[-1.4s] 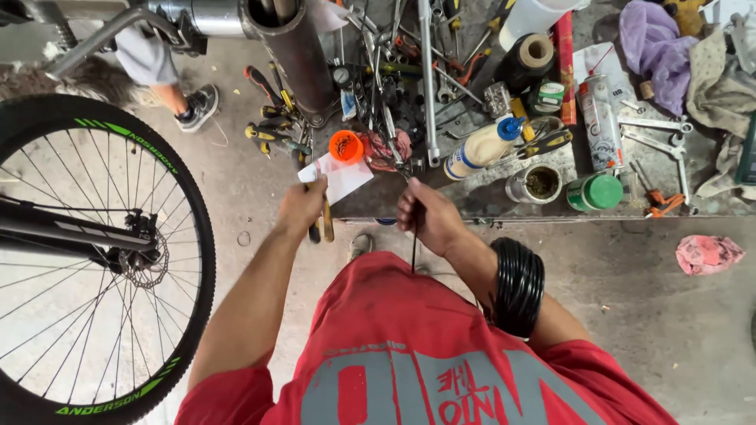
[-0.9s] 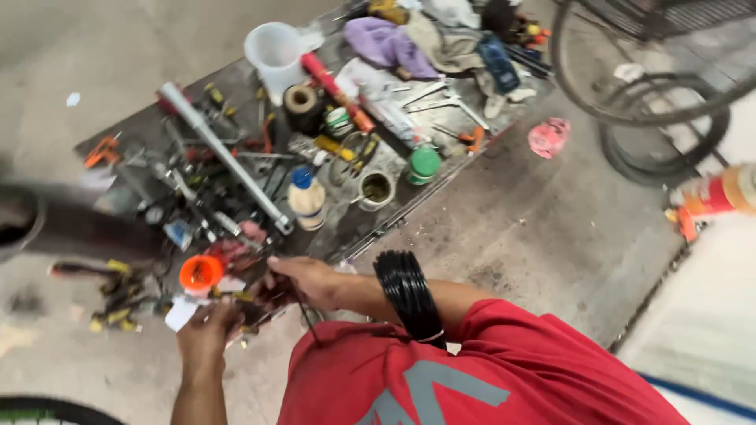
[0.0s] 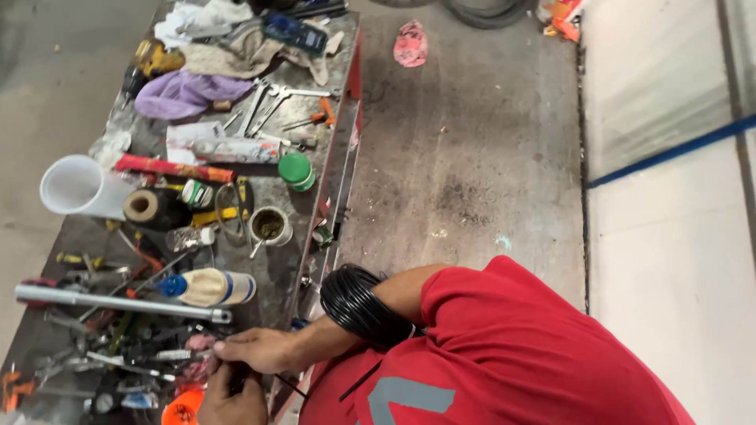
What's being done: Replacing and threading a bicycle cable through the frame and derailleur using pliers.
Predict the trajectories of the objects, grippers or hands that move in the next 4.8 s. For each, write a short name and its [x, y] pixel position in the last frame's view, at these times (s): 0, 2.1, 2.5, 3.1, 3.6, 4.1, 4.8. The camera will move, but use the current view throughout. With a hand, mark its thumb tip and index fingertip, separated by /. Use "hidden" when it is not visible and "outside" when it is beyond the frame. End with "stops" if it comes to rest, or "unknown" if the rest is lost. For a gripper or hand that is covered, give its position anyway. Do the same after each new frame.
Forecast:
short black cable housing piece: [281, 379] [450, 250] [454, 220] [441, 196] [370, 169] [271, 190] [204, 236]
left hand: [250, 369]/[233, 351] [358, 243]/[360, 239] [351, 244]/[356, 234] [336, 234]/[336, 223] [292, 257]/[288, 247] [242, 319]/[228, 315] [231, 368]/[210, 367]
right hand: [215, 347]/[212, 370] [393, 252]/[384, 238] [393, 231]/[383, 226] [367, 222]/[359, 214] [316, 230]/[306, 227] [238, 283]/[239, 285] [212, 332]/[222, 332]

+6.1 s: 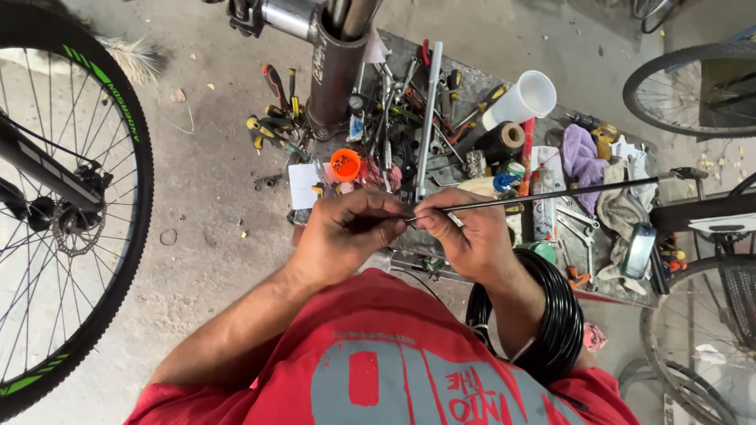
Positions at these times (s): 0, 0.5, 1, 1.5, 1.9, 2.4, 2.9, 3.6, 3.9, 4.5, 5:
short black cable housing piece: [532, 197] [507, 184] [455, 173] [464, 229] [408, 229] [327, 310] [328, 344] [340, 386] [340, 384] [327, 358] [318, 366]
left hand: [404, 229]/[401, 211] [385, 209]/[378, 191] [392, 234]/[399, 207] [412, 305]/[413, 279] [363, 287]/[355, 266] [307, 331]/[309, 312] [302, 388]/[310, 361] [330, 397]/[332, 381] [331, 392]/[333, 378] [318, 376]/[320, 362] [311, 384]/[317, 370]
right hand: [421, 209]/[419, 212] [407, 190]/[404, 195] [434, 194]/[428, 195] [438, 242]/[429, 239] [383, 241]/[366, 230] [335, 304]/[316, 291] [342, 323]/[342, 315] [341, 393]/[352, 386] [340, 388]/[353, 381] [334, 363]/[337, 357] [323, 370]/[321, 359]

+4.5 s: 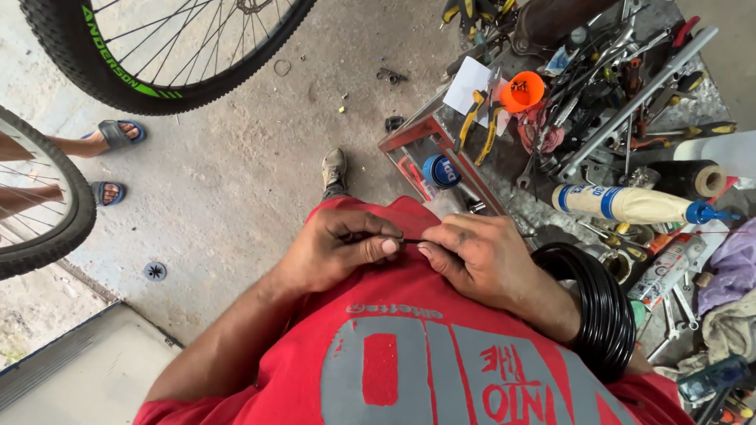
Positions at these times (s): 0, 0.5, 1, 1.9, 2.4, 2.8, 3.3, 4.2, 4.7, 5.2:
yellow-handled pliers: [484, 118] [484, 118] [484, 118] [484, 118] [481, 115] [482, 91] [448, 97] [416, 198] [387, 184] [362, 142]
short black cable housing piece: [413, 241] [408, 240] [406, 256] [417, 247] [501, 247] [491, 241] [505, 202] [480, 224] [483, 222] [495, 244]
left hand: [395, 249]/[400, 241] [391, 250]/[398, 244] [391, 260]/[399, 253] [405, 252]/[408, 243] [497, 154]/[483, 85] [475, 139]/[473, 76] [445, 155]/[439, 93] [404, 241]/[419, 172] [392, 232]/[396, 175] [380, 201]/[377, 124]
right hand: [423, 248]/[424, 246] [417, 245]/[414, 236] [410, 255]/[416, 258] [422, 250]/[417, 252] [508, 250]/[488, 247] [503, 237]/[473, 241] [509, 212]/[492, 229] [475, 223]/[464, 230] [472, 221]/[460, 231] [477, 234]/[470, 237]

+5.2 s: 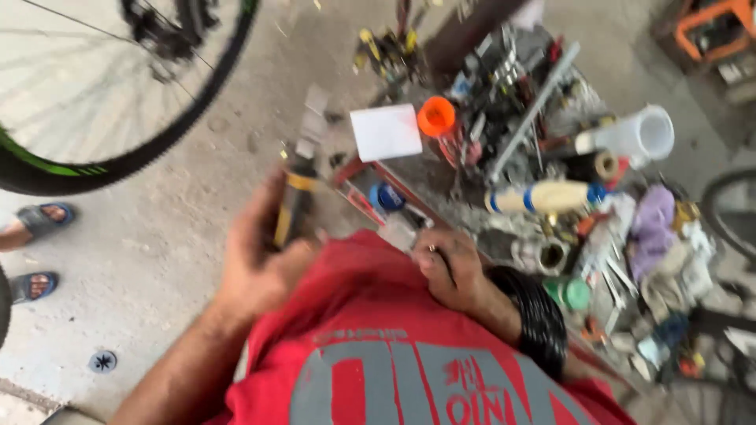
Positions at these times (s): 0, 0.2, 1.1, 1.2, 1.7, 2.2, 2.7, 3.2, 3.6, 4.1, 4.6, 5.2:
yellow-handled pliers: [298, 187] [340, 195] [394, 138] [401, 138] [392, 144] stops
short black cable housing piece: [442, 257] [441, 267] [453, 235] [441, 225] [365, 232] [182, 300] outside outside outside outside outside outside
left hand: [325, 238]/[310, 167] [349, 243]/[338, 179] [389, 173]/[384, 128] [397, 173]/[391, 129] [337, 187]/[331, 184] [152, 313]/[186, 312] outside outside outside outside outside outside
right hand: [423, 251]/[418, 255] [422, 261]/[405, 252] [441, 229]/[429, 211] [439, 222]/[431, 208] [377, 232]/[365, 223] [194, 302]/[176, 297] outside outside outside outside outside outside

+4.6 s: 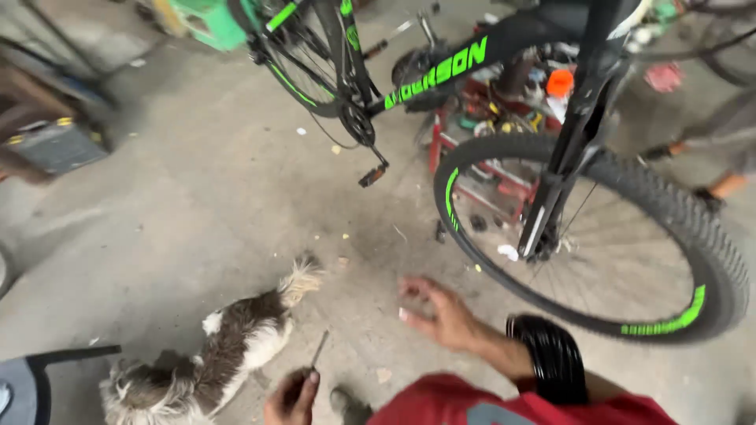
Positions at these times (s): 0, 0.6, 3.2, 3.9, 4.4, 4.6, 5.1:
short black cable housing piece: [313, 364] [224, 262] hidden outside outside outside outside
thin steel inner cable: hidden hidden [129, 34] outside outside outside outside
left hand: [318, 377]/[319, 377] [225, 256]/[236, 264] unknown
right hand: [407, 315]/[403, 285] [368, 189]/[377, 176] [120, 27]/[131, 29] outside outside outside outside

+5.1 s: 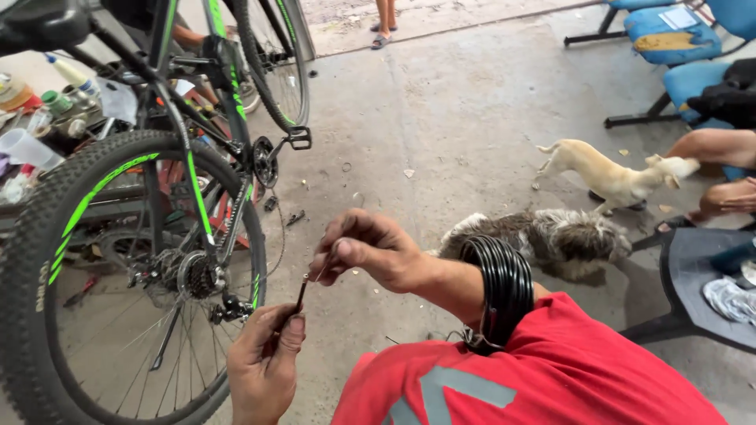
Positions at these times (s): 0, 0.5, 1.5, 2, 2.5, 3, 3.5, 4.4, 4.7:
short black cable housing piece: [298, 307] [301, 297] [294, 307] [284, 312] [279, 306] [286, 309] [283, 308] [322, 271] [346, 238]
thin steel inner cable: [328, 256] [327, 246] [343, 231] [341, 238] [334, 239] [317, 265] [308, 260] [347, 222] [365, 200]
left hand: [298, 321]/[300, 311] [296, 307]/[301, 301] [297, 311]/[300, 302] [280, 319]/[274, 310] [278, 315]/[280, 305] [289, 318]/[288, 309] [287, 317]/[281, 310] [333, 268]/[336, 263] [351, 233]/[355, 238]
right hand: [342, 247]/[328, 244] [337, 243]/[330, 231] [340, 241]/[333, 235] [325, 261]/[317, 250] [316, 269]/[306, 260] [313, 253]/[282, 271] [309, 227]/[272, 264] [340, 210]/[334, 236] [349, 203]/[360, 220]

